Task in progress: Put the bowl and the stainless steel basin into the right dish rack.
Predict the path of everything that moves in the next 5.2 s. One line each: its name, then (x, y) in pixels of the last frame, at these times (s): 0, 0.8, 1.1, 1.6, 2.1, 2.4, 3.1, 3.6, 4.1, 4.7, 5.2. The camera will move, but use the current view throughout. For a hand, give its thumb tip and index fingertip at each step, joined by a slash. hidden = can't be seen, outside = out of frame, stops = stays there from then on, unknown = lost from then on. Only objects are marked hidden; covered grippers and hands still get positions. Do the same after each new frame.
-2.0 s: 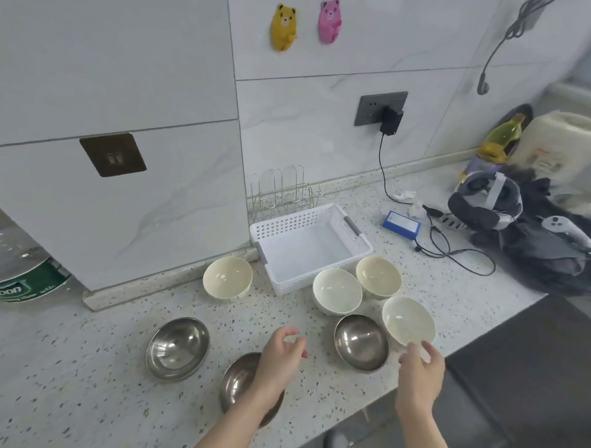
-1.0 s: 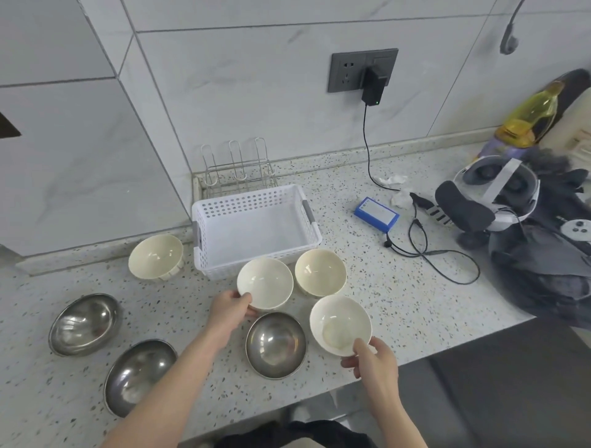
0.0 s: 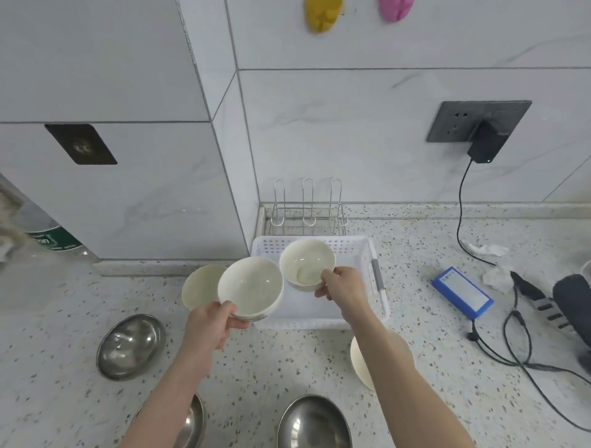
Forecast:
white ceramic bowl: (250, 288) (256, 272) (272, 261) (286, 257) stops
white ceramic bowl: (307, 263) (289, 266) (288, 277) stops
left hand: (231, 307)/(238, 308) (239, 289)/(245, 290) (252, 276)/(258, 276) (268, 263)/(272, 266) (264, 265)/(266, 258) (265, 266)/(264, 251) (262, 268)/(261, 250) (262, 270)/(260, 249) (223, 300)/(228, 300) (208, 307)/(209, 310) (202, 321)/(207, 314)
right hand: (327, 278)/(321, 283) (302, 271)/(298, 270) (317, 248)/(310, 260) (310, 263)/(304, 258) (308, 263)/(306, 265) (305, 261)/(303, 259) (308, 263)/(305, 261) (308, 266)/(304, 262) (317, 284)/(315, 270) (349, 343)/(346, 334) (388, 395)/(373, 407)

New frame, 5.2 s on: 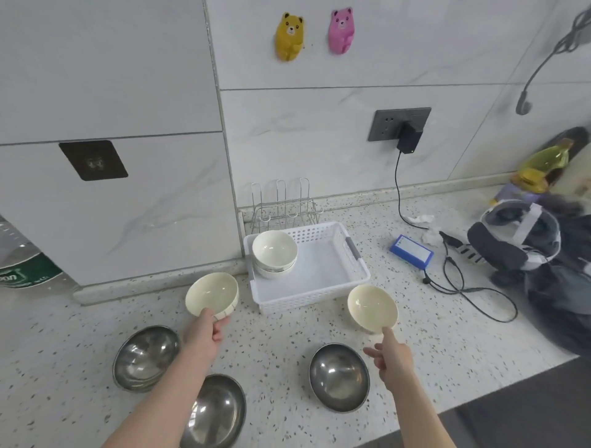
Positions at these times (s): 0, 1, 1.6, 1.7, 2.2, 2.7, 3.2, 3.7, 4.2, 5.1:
cream ceramic bowl: (372, 309) (382, 263) (319, 247) (315, 249) (316, 254) (316, 252) (317, 250) (322, 257) stops
cream ceramic bowl: (211, 297) (250, 271) (251, 257) (249, 257) (247, 258) (243, 259) (245, 259) (294, 241) (322, 240) (320, 244)
left hand: (214, 319)/(213, 314) (254, 299)/(253, 287) (252, 278)/(252, 269) (252, 278)/(252, 269) (251, 277)/(251, 271) (250, 276)/(250, 272) (251, 275)/(251, 271) (289, 255)/(290, 251) (315, 245)/(313, 246) (313, 250)/(302, 240)
right hand: (384, 331)/(375, 346) (401, 281)/(392, 283) (340, 250)/(338, 251) (336, 253)/(335, 257) (338, 255)/(342, 244) (322, 257)/(342, 240) (320, 258)/(347, 244) (338, 246)/(330, 242) (343, 243)/(338, 240) (339, 243)/(339, 247)

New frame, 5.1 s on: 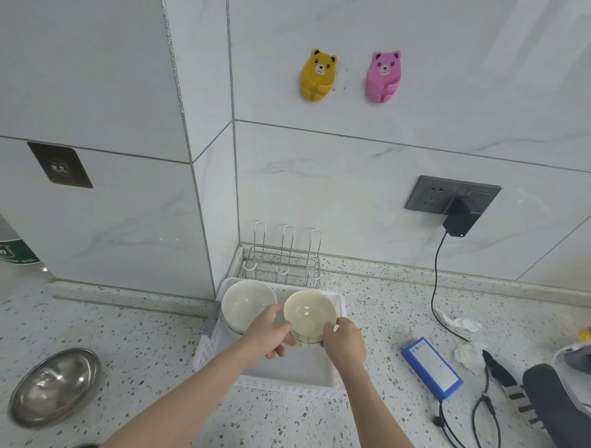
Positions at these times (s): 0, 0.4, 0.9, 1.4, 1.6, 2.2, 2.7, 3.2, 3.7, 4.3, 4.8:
stainless steel basin: outside outside outside outside outside outside (312, 390) (316, 360) (311, 357) (309, 361) (310, 361)
stainless steel basin: outside outside outside outside outside outside (150, 398) (199, 373) (226, 355) (242, 352) (245, 353)
left hand: (288, 324)/(284, 304) (231, 359)/(238, 345) outside outside outside outside (119, 421)/(131, 407) (170, 379)/(176, 376) (200, 341)/(200, 346) (224, 331)/(216, 341) (221, 339)/(222, 346)
right hand: (329, 323)/(330, 328) (310, 337)/(317, 325) (267, 415)/(266, 401) outside outside outside (340, 414)/(328, 395) (342, 337)/(341, 363) (330, 346)/(326, 359) (330, 350)/(336, 336) (334, 345)/(339, 335)

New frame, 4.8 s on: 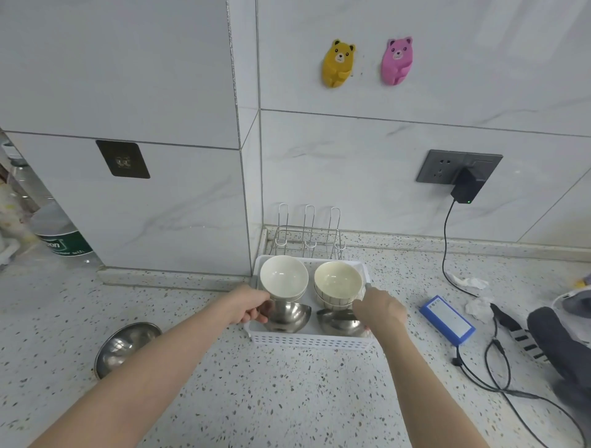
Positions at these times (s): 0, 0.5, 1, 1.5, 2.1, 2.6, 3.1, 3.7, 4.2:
stainless steel basin: (126, 348) (126, 348) (126, 348) (126, 348) (124, 353) (196, 312) (267, 283) (277, 284) (279, 296)
left hand: (265, 306)/(267, 312) (269, 306)/(268, 314) (262, 300)/(255, 313) (129, 314)/(129, 325) (112, 362)/(112, 350) (186, 305)/(188, 318) (254, 260)/(255, 278) (269, 276)/(264, 276) (269, 296)/(271, 282)
right hand: (365, 303)/(366, 295) (299, 319)/(296, 314) (297, 318)/(288, 307) (229, 335)/(222, 322) (142, 370)/(157, 336) (209, 321)/(218, 309) (285, 261)/(294, 275) (291, 267)/(301, 286) (292, 287)/(303, 299)

